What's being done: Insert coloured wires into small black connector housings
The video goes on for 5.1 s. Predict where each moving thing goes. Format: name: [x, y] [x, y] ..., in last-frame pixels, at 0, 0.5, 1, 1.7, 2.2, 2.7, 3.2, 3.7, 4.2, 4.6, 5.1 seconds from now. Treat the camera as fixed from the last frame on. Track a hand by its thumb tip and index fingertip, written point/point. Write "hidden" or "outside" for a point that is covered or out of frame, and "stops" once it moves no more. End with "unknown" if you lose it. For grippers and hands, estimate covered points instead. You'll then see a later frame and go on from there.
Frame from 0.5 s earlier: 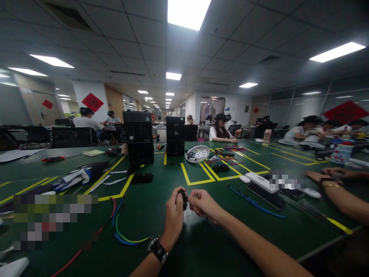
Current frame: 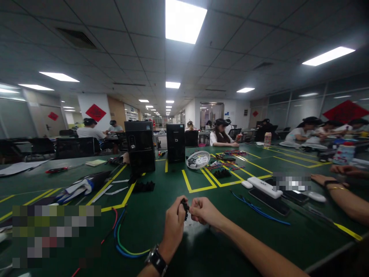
black connector housing: [185, 209] [173, 202] [174, 207] [169, 202] [173, 209] [160, 184] stops
black connector housing: hidden hidden hidden hidden hidden hidden hidden [209, 177] [201, 188] [189, 190] [173, 205]
short yellow-green wire: [197, 212] [186, 210] [183, 210] [198, 204] [198, 207] [198, 211] [198, 215] [198, 215] [193, 231] [138, 222] [138, 222]
left hand: [184, 204]/[189, 202] [170, 193]/[177, 194] [170, 197]/[173, 192] [164, 192]/[165, 190] [164, 193]/[169, 195] [179, 203]/[181, 194] [181, 205]/[185, 196] [179, 203]/[181, 195] [184, 216]/[185, 223] [177, 193]/[176, 191] [171, 195]/[170, 195]
right hand: [188, 209]/[194, 210] [187, 208]/[187, 219] [183, 212]/[184, 225] [195, 201]/[197, 211] [175, 219]/[168, 201] [159, 188]/[159, 179] [184, 175]/[185, 169] [209, 179]/[209, 178] [202, 191]/[200, 188] [190, 193]/[189, 188] [227, 187]/[226, 187]

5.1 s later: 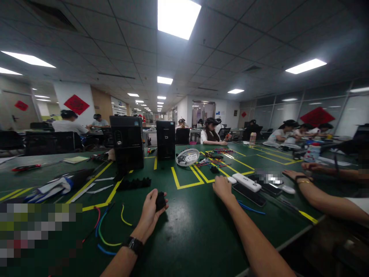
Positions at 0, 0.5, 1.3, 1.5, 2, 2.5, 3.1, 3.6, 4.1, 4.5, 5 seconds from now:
black connector housing: [160, 201] [162, 201] [167, 202] [167, 202] [167, 202] [170, 203] [162, 201] [152, 197] [164, 195] [160, 180] [156, 180]
short blue wire: hidden [191, 189] [178, 199] [178, 199] [179, 207] [180, 211] [173, 201] [171, 210] [176, 215] stops
left hand: [159, 191]/[158, 190] [159, 191]/[164, 191] [165, 194]/[169, 191] [165, 194]/[169, 191] [168, 197]/[172, 196] [168, 197]/[173, 200] [157, 193]/[166, 197] [147, 188]/[152, 185] [147, 188]/[149, 187] [171, 198]/[176, 192] [169, 199]/[176, 195]
right hand: [213, 182]/[212, 182] [186, 186]/[184, 187] [172, 195]/[175, 198] [172, 196]/[176, 198] [172, 197]/[177, 201] [171, 202]/[174, 215] [172, 196]/[174, 209] [169, 207]/[173, 215] [164, 202]/[160, 189] [160, 183]/[157, 174] [154, 184]/[152, 174]

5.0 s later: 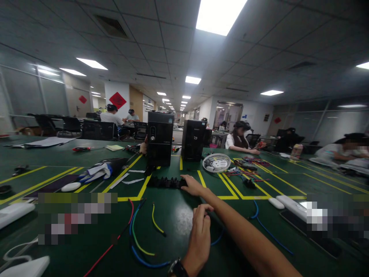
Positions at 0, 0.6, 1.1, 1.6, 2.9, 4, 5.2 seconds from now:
black connector housing: [249, 184] [247, 183] [218, 191] [202, 216] [199, 218] [200, 218] [207, 226]
short blue wire: [218, 240] [218, 240] [209, 239] [166, 221] stops
blue wire: [256, 212] [256, 212] [256, 212] [256, 212] [216, 223] [216, 221] [219, 225]
left hand: [206, 215]/[214, 212] [209, 210]/[214, 209] [200, 225]/[204, 231] [198, 199]/[206, 202] [196, 207]/[202, 208] [197, 206]/[201, 206] [202, 213]/[210, 217]
right hand: [182, 188]/[180, 176] [245, 186]/[242, 184] [219, 195]/[214, 187] [205, 224]/[204, 207] [209, 219]/[209, 224] [209, 217]/[211, 222] [210, 220]/[218, 224]

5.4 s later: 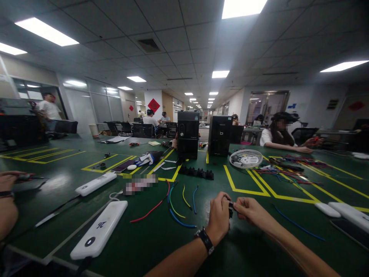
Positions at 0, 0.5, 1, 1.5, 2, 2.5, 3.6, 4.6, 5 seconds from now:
black connector housing: [202, 174] [202, 174] [202, 174] [202, 174] [202, 174] [202, 174] [202, 174] [211, 175] [252, 182]
black connector housing: [210, 175] [210, 175] [210, 175] [210, 175] [210, 175] [210, 175] [210, 175] [218, 176] [260, 183]
black connector housing: [230, 209] [227, 206] [226, 204] [220, 197] [205, 188] [224, 202] [218, 176] [224, 178] [269, 184]
black connector housing: hidden hidden hidden hidden hidden hidden [182, 170] [192, 172] [232, 181]
row of black connector housings: [191, 172] [191, 172] [191, 172] [191, 172] [191, 172] [191, 172] [191, 172] [206, 173] [248, 181]
blue wire: [242, 211] [240, 213] [240, 212] [234, 209] [231, 214] hidden [229, 233] [208, 208] [208, 208]
left hand: [225, 197]/[233, 202] [223, 196]/[231, 200] [222, 193]/[228, 198] [217, 186]/[222, 190] [200, 177]/[207, 178] unknown
right hand: [232, 203]/[241, 210] [230, 202]/[234, 212] [232, 204]/[239, 218] [227, 198]/[233, 214] [224, 210]/[226, 224] [228, 212]/[223, 189] [217, 178]/[216, 171] [226, 181]/[223, 176] [267, 185]/[264, 184]

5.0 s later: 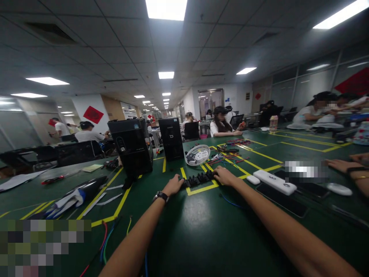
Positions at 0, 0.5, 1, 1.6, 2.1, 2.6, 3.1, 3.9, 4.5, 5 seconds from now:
black connector housing: [186, 183] [194, 184] [194, 197] [188, 205] [182, 197] [184, 198] [185, 200] [186, 198] [188, 201] [189, 204]
row of black connector housings: [198, 179] [216, 176] stops
blue wire: [232, 203] [233, 200] [218, 194] [203, 203] [203, 226] [207, 224] [206, 220] [205, 217] stops
left hand: [183, 180]/[181, 178] [196, 186]/[191, 181] [194, 207]/[190, 193] [189, 204]/[189, 203] [185, 202]/[185, 196] [187, 205]/[187, 198] [188, 205]/[188, 198] [187, 205]/[190, 199] [189, 209]/[193, 201] [192, 210]/[195, 210]
right hand: [214, 176]/[213, 176] [221, 196]/[222, 194] [211, 189]/[208, 190] [194, 195]/[193, 194] [186, 203]/[191, 203] [189, 202]/[193, 203] [190, 201]/[194, 202] [189, 202]/[194, 204] [191, 203]/[198, 206] [192, 204]/[199, 206]

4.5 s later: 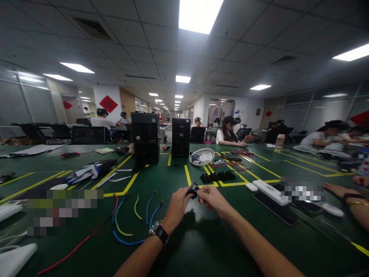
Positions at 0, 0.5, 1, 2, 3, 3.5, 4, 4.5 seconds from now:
black connector housing: [192, 190] [192, 193] [188, 197] hidden [179, 192] [181, 191] [164, 185] [158, 182]
blue wire: [207, 203] [208, 204] [208, 212] [196, 204] [192, 203] [196, 199] [192, 199] [173, 220]
left hand: [193, 195]/[196, 190] [195, 196]/[197, 197] [188, 184]/[191, 181] unknown
right hand: [195, 191]/[200, 195] [196, 191]/[200, 196] [192, 191]/[195, 196] [189, 197]/[190, 205] [187, 197]/[185, 203] [189, 193]/[187, 201] [193, 195]/[193, 204] [180, 219]/[170, 218]

